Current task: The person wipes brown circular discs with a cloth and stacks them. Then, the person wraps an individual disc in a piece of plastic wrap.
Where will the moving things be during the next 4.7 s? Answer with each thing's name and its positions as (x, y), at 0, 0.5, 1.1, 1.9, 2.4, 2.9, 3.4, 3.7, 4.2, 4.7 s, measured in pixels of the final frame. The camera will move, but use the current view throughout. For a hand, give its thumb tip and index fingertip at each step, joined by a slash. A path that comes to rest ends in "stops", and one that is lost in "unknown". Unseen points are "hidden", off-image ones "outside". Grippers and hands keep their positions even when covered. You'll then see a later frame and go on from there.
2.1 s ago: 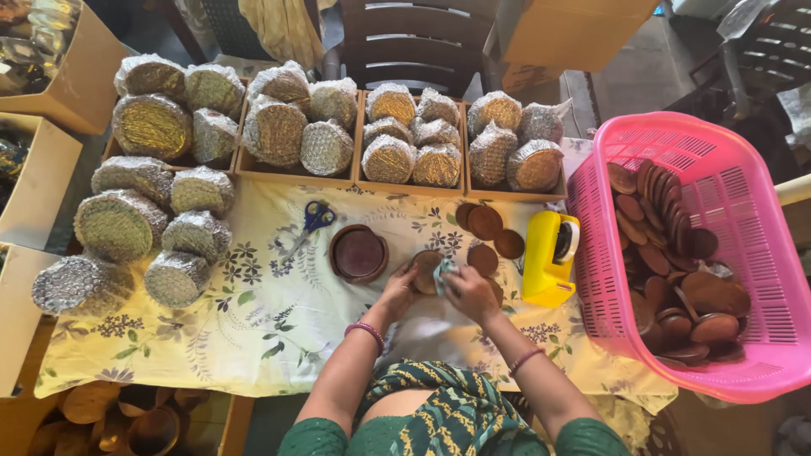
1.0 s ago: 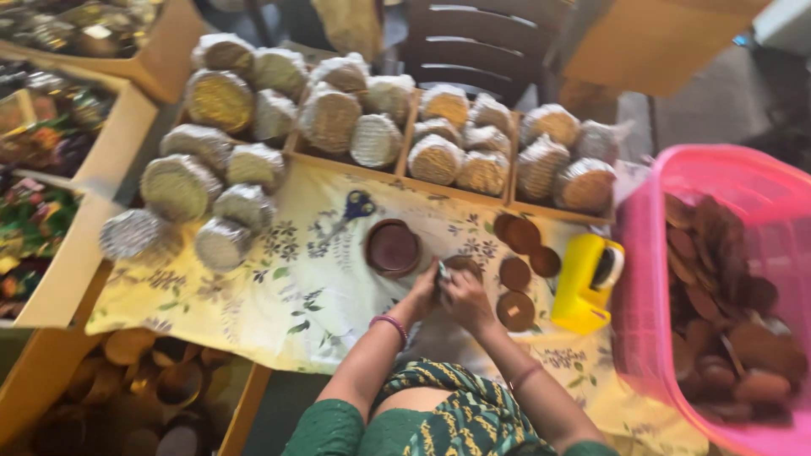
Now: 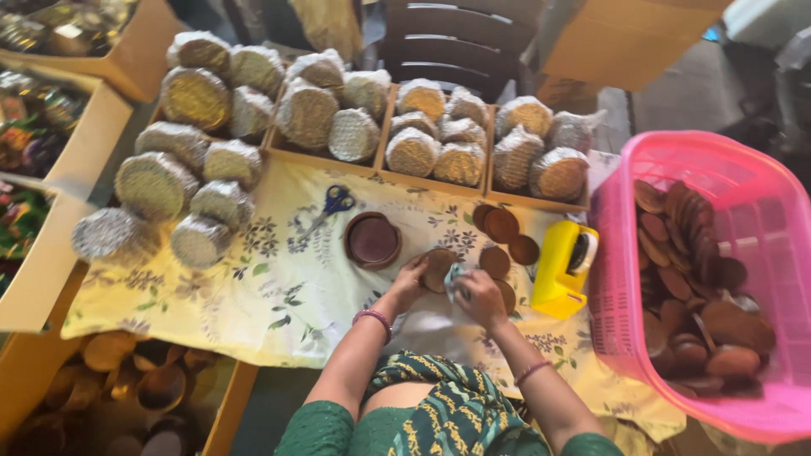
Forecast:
brown wooden disc: (438, 270) (452, 266) (455, 264) (453, 259) (457, 263) (444, 265) stops
small green and white cloth: (455, 280) (437, 268) (444, 257) (439, 247) (464, 271) (445, 241) (465, 262) (451, 240) (467, 247) (453, 241)
left hand: (426, 257)/(437, 253) (428, 251)/(439, 260) (433, 250)/(445, 254) (431, 253)/(441, 254) (439, 262)/(440, 257) (433, 261)/(441, 258) (438, 256)/(444, 252) stops
right hand: (453, 293)/(452, 281) (438, 288)/(432, 276) (446, 277)/(440, 264) (446, 259)/(437, 249) (466, 284)/(462, 270) (452, 253)/(448, 241) (466, 276)/(462, 265) (456, 253)/(451, 237) (466, 259)/(463, 247) (454, 258)/(452, 241)

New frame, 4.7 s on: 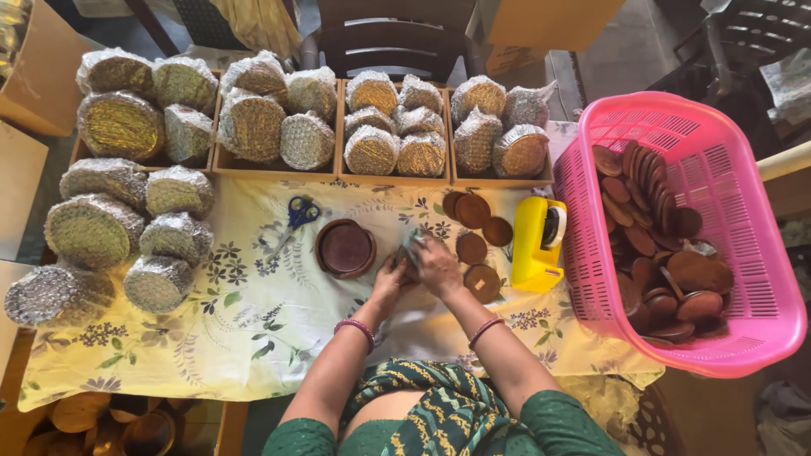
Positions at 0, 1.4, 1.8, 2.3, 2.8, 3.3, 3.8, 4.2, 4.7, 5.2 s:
brown wooden disc: (411, 262) (416, 259) (421, 257) (414, 259) (413, 263) (428, 267) (414, 258) (405, 259) (407, 264) (410, 264)
small green and white cloth: (412, 242) (423, 240) (424, 274) (404, 248) (424, 245) (445, 240) (406, 279) (400, 251) (413, 252) (423, 261)
left hand: (405, 259)/(407, 251) (404, 256)/(411, 250) (404, 258)/(409, 256) (399, 256)/(405, 250) (403, 258)/(411, 252) (414, 258)/(426, 259) (393, 249)/(410, 253) stops
right hand: (415, 260)/(411, 242) (424, 253)/(419, 237) (431, 290)/(421, 276) (409, 260)/(402, 242) (415, 267)/(420, 243) (431, 250)/(438, 232) (418, 290)/(409, 275) (401, 273)/(398, 246) (407, 278)/(407, 243) (418, 291)/(419, 252)

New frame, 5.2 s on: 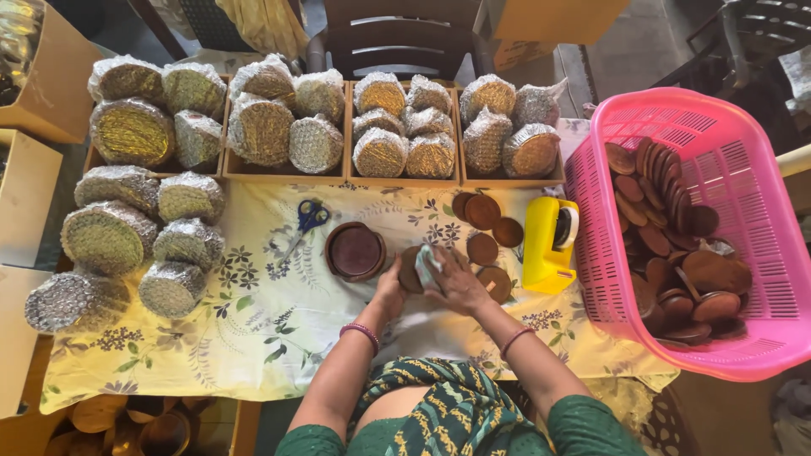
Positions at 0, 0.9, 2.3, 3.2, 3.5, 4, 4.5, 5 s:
brown wooden disc: (414, 269) (409, 271) (413, 241) (400, 253) (392, 245) (405, 252) (404, 240) (409, 241)
small green and white cloth: (427, 266) (406, 259) (417, 227) (408, 242) (410, 256) (427, 233) (413, 242) (414, 241)
left hand: (397, 254)/(416, 255) (394, 250)/(410, 253) (395, 225)/(404, 214) (379, 230)/(415, 225) (365, 226)/(395, 212) (393, 230)/(420, 226) (385, 237)/(414, 227) (388, 234)/(420, 226)
right hand: (422, 296)/(422, 257) (402, 294)/(405, 253) (421, 241)/(423, 225) (404, 269)/(408, 247) (404, 279)/(404, 270) (406, 260)/(406, 231) (393, 283)/(398, 244) (388, 292)/(391, 248)

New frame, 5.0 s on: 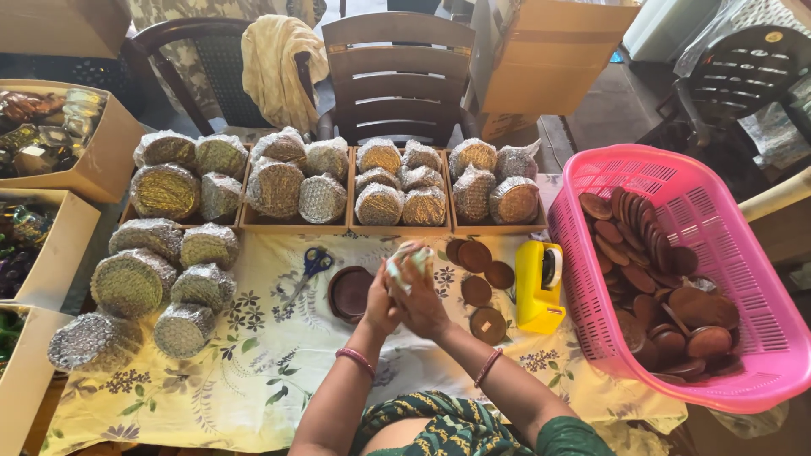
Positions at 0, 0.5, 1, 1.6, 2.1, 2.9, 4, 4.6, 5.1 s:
brown wooden disc: (403, 266) (401, 268) (397, 261) (412, 282) (412, 288) (393, 276) (413, 263) (412, 278) (413, 284)
small green and white cloth: (407, 263) (418, 255) (412, 265) (444, 268) hidden hidden (409, 254) (443, 252) (418, 256)
left hand: (384, 260)/(413, 252) (379, 254)/(411, 247) (375, 256)/(405, 246) (402, 262)/(415, 256) (418, 264)/(404, 273) (377, 260)/(384, 263) (383, 259)/(414, 253) (405, 277)/(410, 270) (398, 269)/(423, 265)
right hand: (384, 312)/(386, 271) (393, 298)/(401, 260) (394, 306)/(394, 271) (432, 262)/(426, 262) (429, 266)/(424, 270) (415, 279)/(408, 276) (395, 284)/(390, 259) (448, 244)/(444, 246) (415, 274)/(418, 252)

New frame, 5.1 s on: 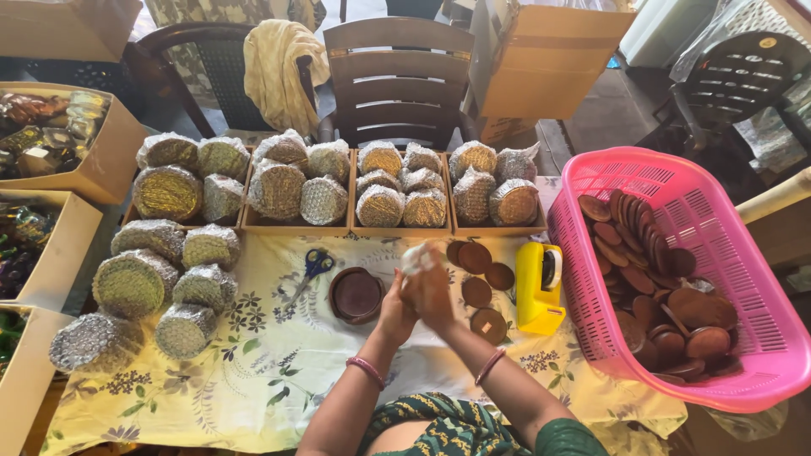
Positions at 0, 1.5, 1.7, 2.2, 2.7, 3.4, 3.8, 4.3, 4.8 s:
brown wooden disc: (412, 286) (404, 275) (414, 263) (400, 283) (399, 283) (397, 282) (397, 279) (411, 274) (419, 305)
small green and white cloth: (417, 258) (426, 262) (447, 265) (403, 263) (392, 266) (407, 258) (409, 256) (396, 267) (437, 252)
left hand: (396, 271)/(422, 267) (391, 264)/(404, 256) (374, 257)/(395, 253) (387, 269)/(408, 259) (374, 268)/(406, 260) (383, 268)/(410, 257) (383, 267)/(407, 254) (383, 264)/(412, 263) (405, 282)/(424, 288)
right hand: (414, 276)/(417, 255) (418, 265)/(423, 279) (431, 256)/(432, 256) (396, 286)/(398, 258) (379, 316)/(376, 277) (393, 287)/(400, 250) (393, 289)/(402, 255) (386, 308)/(385, 275) (430, 262)/(432, 244)

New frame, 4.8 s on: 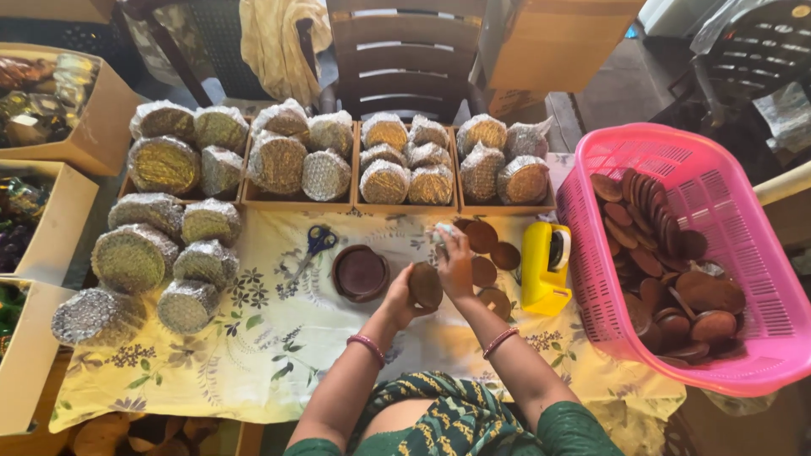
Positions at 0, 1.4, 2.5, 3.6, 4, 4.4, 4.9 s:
small green and white cloth: (444, 236) (408, 284) (422, 270) (414, 278) (411, 304) (427, 275) (428, 277)
left hand: (411, 265)/(430, 271) (391, 275)/(417, 281) (390, 276)/(415, 273) (391, 277)/(412, 277) (397, 278)/(415, 288) (400, 279)/(418, 276) (392, 279)/(418, 281)
right hand: (437, 246)/(439, 227) (414, 310)/(402, 294) (416, 291)/(415, 264) (410, 312)/(408, 277) (416, 331)/(406, 317) (433, 284)/(427, 272) (428, 293)/(421, 275)

